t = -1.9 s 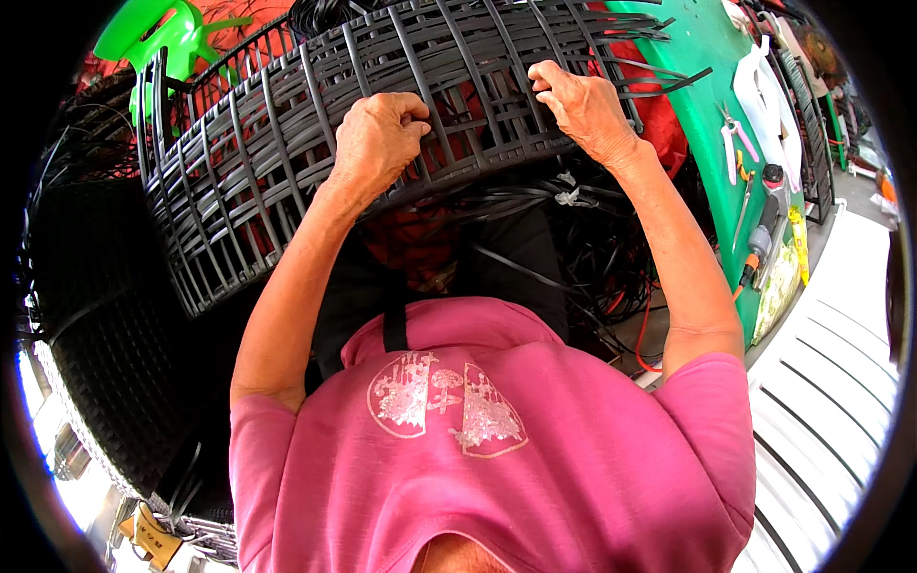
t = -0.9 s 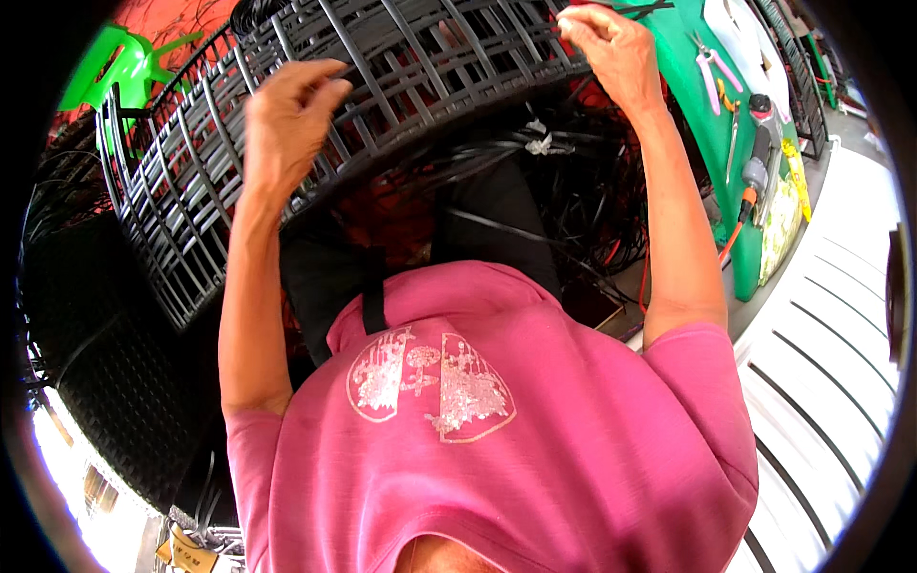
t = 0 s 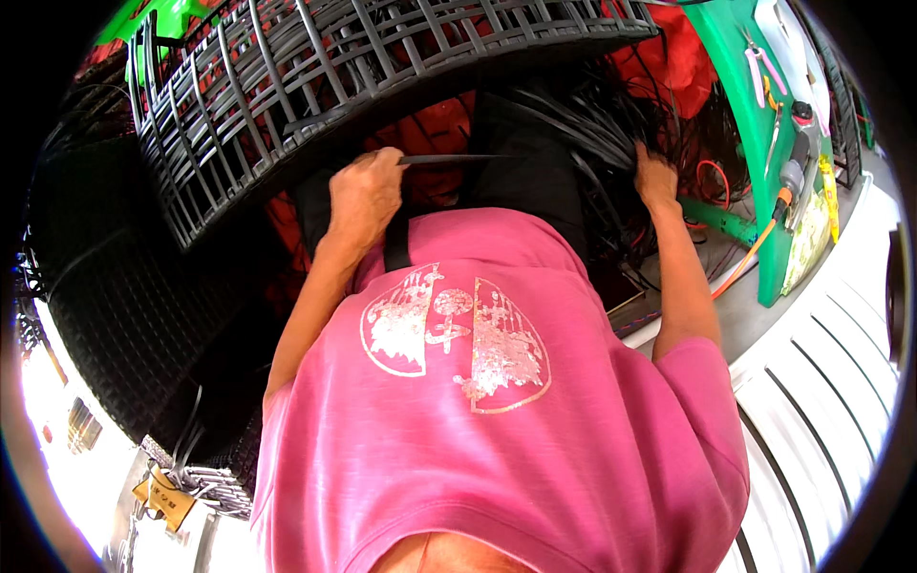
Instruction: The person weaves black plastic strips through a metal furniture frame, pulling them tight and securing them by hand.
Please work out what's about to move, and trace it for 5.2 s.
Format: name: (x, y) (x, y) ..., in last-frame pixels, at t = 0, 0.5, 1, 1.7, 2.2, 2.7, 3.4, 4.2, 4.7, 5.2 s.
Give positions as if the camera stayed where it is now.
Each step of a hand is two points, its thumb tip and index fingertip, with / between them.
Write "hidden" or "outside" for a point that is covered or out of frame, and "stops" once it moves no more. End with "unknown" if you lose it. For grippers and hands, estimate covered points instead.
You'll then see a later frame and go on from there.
long black plastic weaving strip: (437, 159) (454, 204) (404, 222) (251, 155) hidden hidden (418, 125) (337, 94) (347, 94) (354, 88)
left hand: (402, 167)/(397, 168) (420, 211)/(419, 183) (313, 246)/(304, 229) unknown
right hand: (644, 174)/(637, 142) (501, 220)/(489, 206) (610, 163)/(603, 159) (706, 136)/(688, 144) (701, 142)/(693, 137) unknown

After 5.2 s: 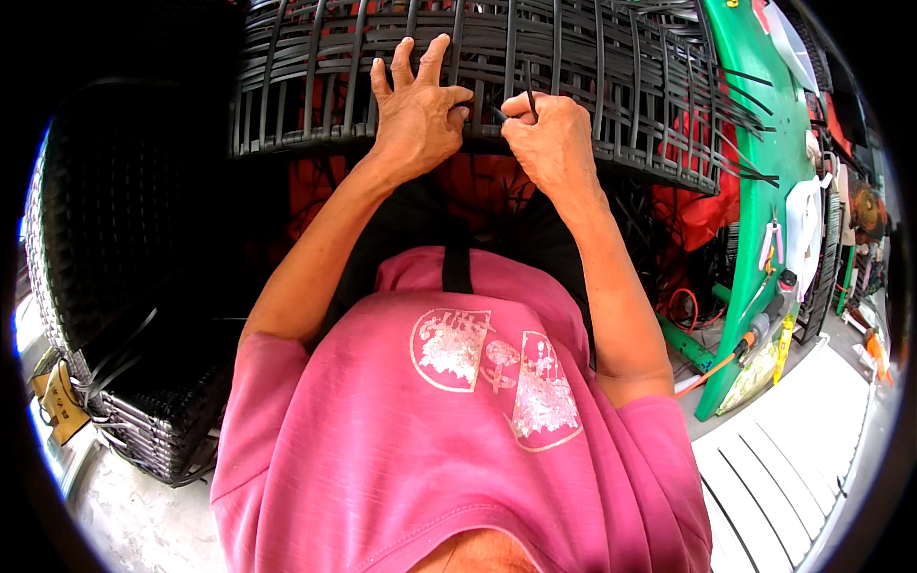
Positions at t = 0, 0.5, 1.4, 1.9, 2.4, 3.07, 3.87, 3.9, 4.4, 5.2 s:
long black plastic weaving strip: (499, 113) (509, 91) (479, 95) (450, 109) (463, 77) (436, 80) (354, 77) (352, 97) (367, 81) (332, 91)
left hand: (460, 112)/(466, 99) (454, 108)/(464, 101) (405, 111)/(418, 93) (416, 120)/(418, 113) (318, 117)/(315, 108) (377, 104)/(382, 86) (335, 90)/(338, 84) (335, 95)/(339, 86) (329, 114)/(337, 96) (293, 120)/(300, 101)
right hand: (512, 121)/(509, 117) (491, 110)/(491, 100) (458, 108)/(462, 110) (440, 117)/(443, 112) (446, 87)/(449, 86) (427, 73)/(438, 80) (364, 85)/(357, 74) (364, 87)/(358, 78) (362, 96)/(368, 92) (329, 95)/(338, 95)

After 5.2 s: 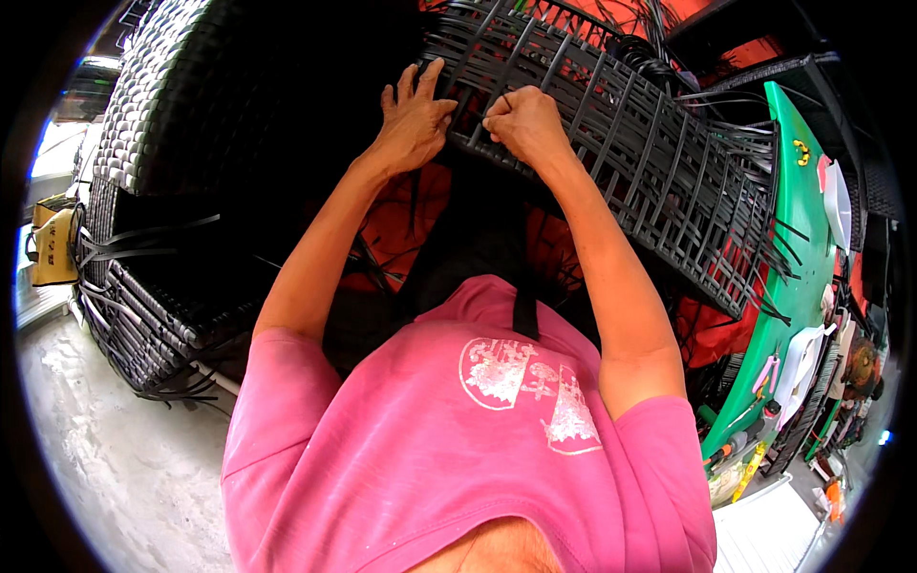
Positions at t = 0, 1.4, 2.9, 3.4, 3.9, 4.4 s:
long black plastic weaving strip: (490, 116) (436, 103) (365, 107) (366, 99) (386, 120) (361, 111)
left hand: (441, 120)/(452, 107) (411, 95)/(415, 93) (357, 113)/(356, 119) (308, 81)/(326, 88) (300, 88)/(308, 90) (284, 108)/(286, 107)
right hand: (487, 117)/(492, 122) (451, 99)/(452, 99) (614, 197)/(612, 207) (610, 198)/(609, 208) (590, 195)/(592, 200) (599, 206)/(593, 202)

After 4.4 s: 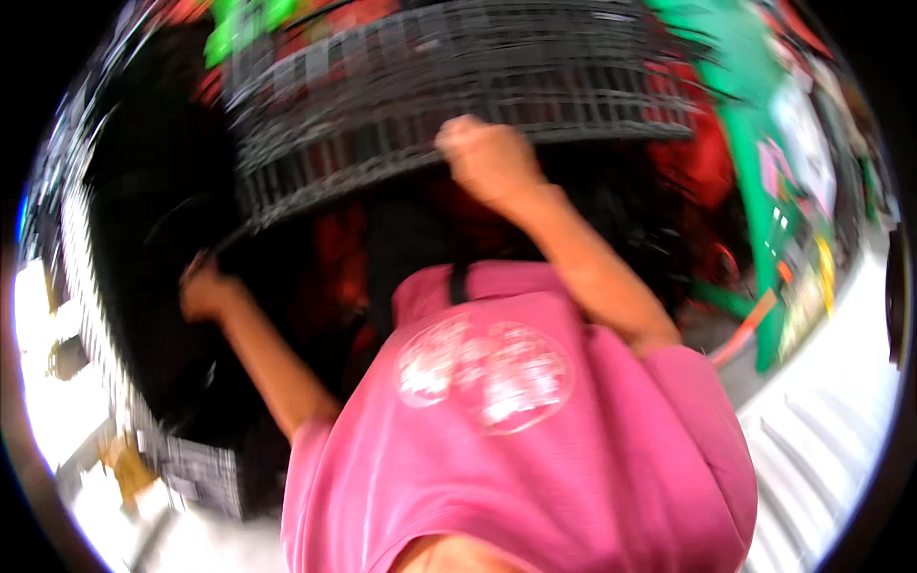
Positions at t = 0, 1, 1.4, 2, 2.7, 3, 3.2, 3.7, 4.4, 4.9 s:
long black plastic weaving strip: (236, 235) (272, 206) (273, 208) (251, 216) (309, 303) (350, 326) (308, 283) (342, 297) (338, 290) (338, 282)
left hand: (203, 265)/(205, 262) (240, 204)/(242, 200) (239, 209)/(239, 203) (238, 208)/(235, 204) (210, 224)/(222, 213) (221, 219)/(240, 205) (219, 223)/(232, 209) (207, 226)/(219, 221) (210, 221)/(224, 215) (224, 215)/(235, 209)
right hand: (459, 145)/(454, 146) (454, 131)/(463, 138) (457, 130)/(464, 138) (457, 128)/(463, 138) (447, 137)/(454, 143) (440, 141)/(449, 144) (435, 143)/(441, 143) (618, 113)/(607, 132) (688, 114)/(686, 124) (721, 136)/(723, 142)

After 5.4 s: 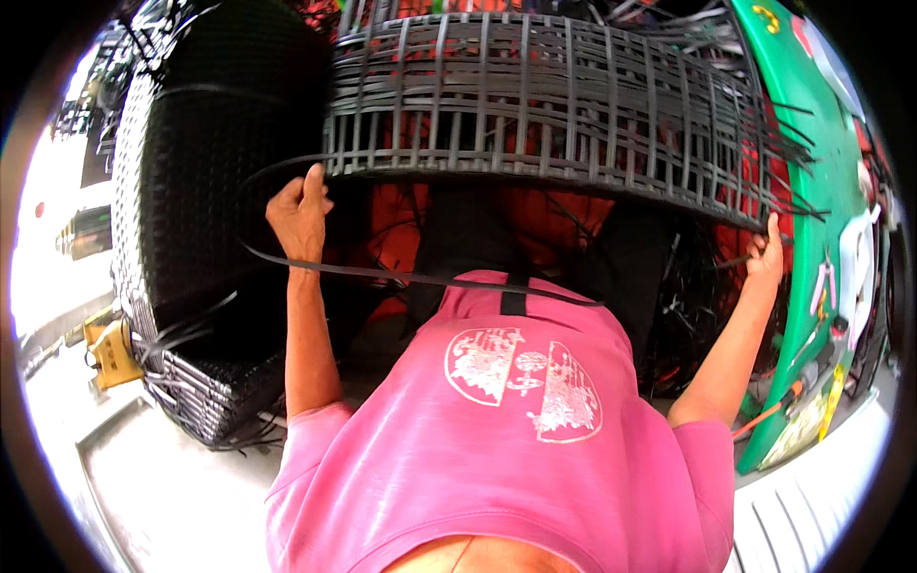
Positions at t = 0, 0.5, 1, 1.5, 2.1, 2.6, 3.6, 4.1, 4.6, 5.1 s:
long black plastic weaving strip: (358, 271) (350, 215) (336, 218) (335, 229) (361, 231) (387, 245) (399, 242) (394, 252) (348, 240) (312, 259)
left hand: (317, 171)/(323, 185) (320, 107)/(330, 110) (314, 107)/(323, 108) (311, 119)/(308, 111) (306, 131)/(316, 123) (254, 139)/(267, 137) (294, 133)/(294, 141) (291, 148)/(292, 152) (303, 145)/(304, 153) (407, 175)/(401, 151)
right hand: (773, 214)/(769, 220) (773, 203)/(771, 207) (773, 202)/(773, 199) (774, 203)/(776, 199) (767, 202)/(767, 200) (764, 199)/(761, 194) (765, 177)/(767, 194) (774, 194)/(767, 203) (777, 199)/(772, 209) (560, 199)/(563, 173)

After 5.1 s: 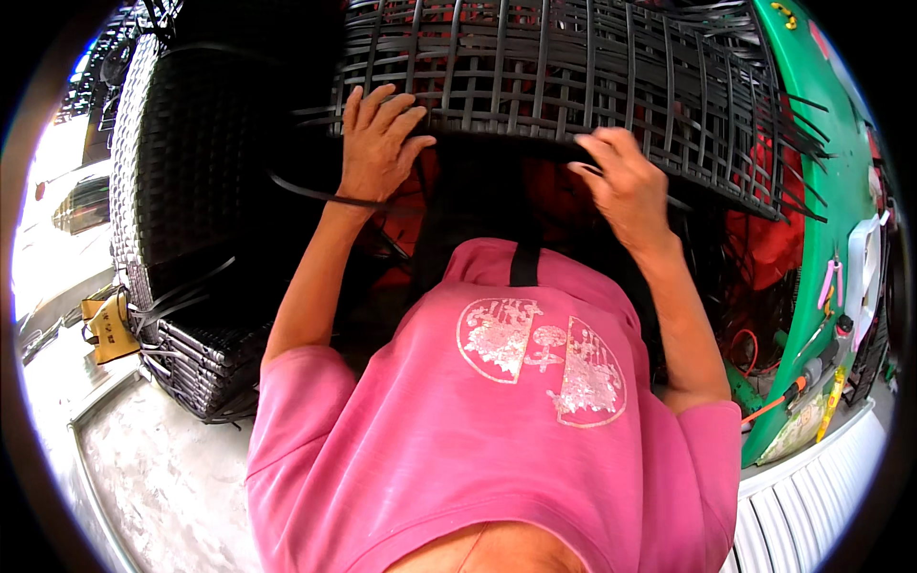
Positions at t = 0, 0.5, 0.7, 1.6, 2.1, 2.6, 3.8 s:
long black plastic weaving strip: (322, 196) (334, 201) (310, 203) (352, 207) (378, 210) (378, 210) hidden
left hand: (423, 132)/(419, 107) (441, 139)/(446, 115) (427, 137)/(420, 109) (403, 274)/(411, 263) (542, 148)/(553, 109) (512, 140)/(536, 109) (323, 100)/(328, 106)
right hand: (580, 168)/(586, 142) (534, 146)/(530, 126) (523, 143)/(517, 115) (549, 155)/(553, 126) (656, 178)/(689, 142) (660, 176)/(690, 156) (780, 204)/(781, 202)

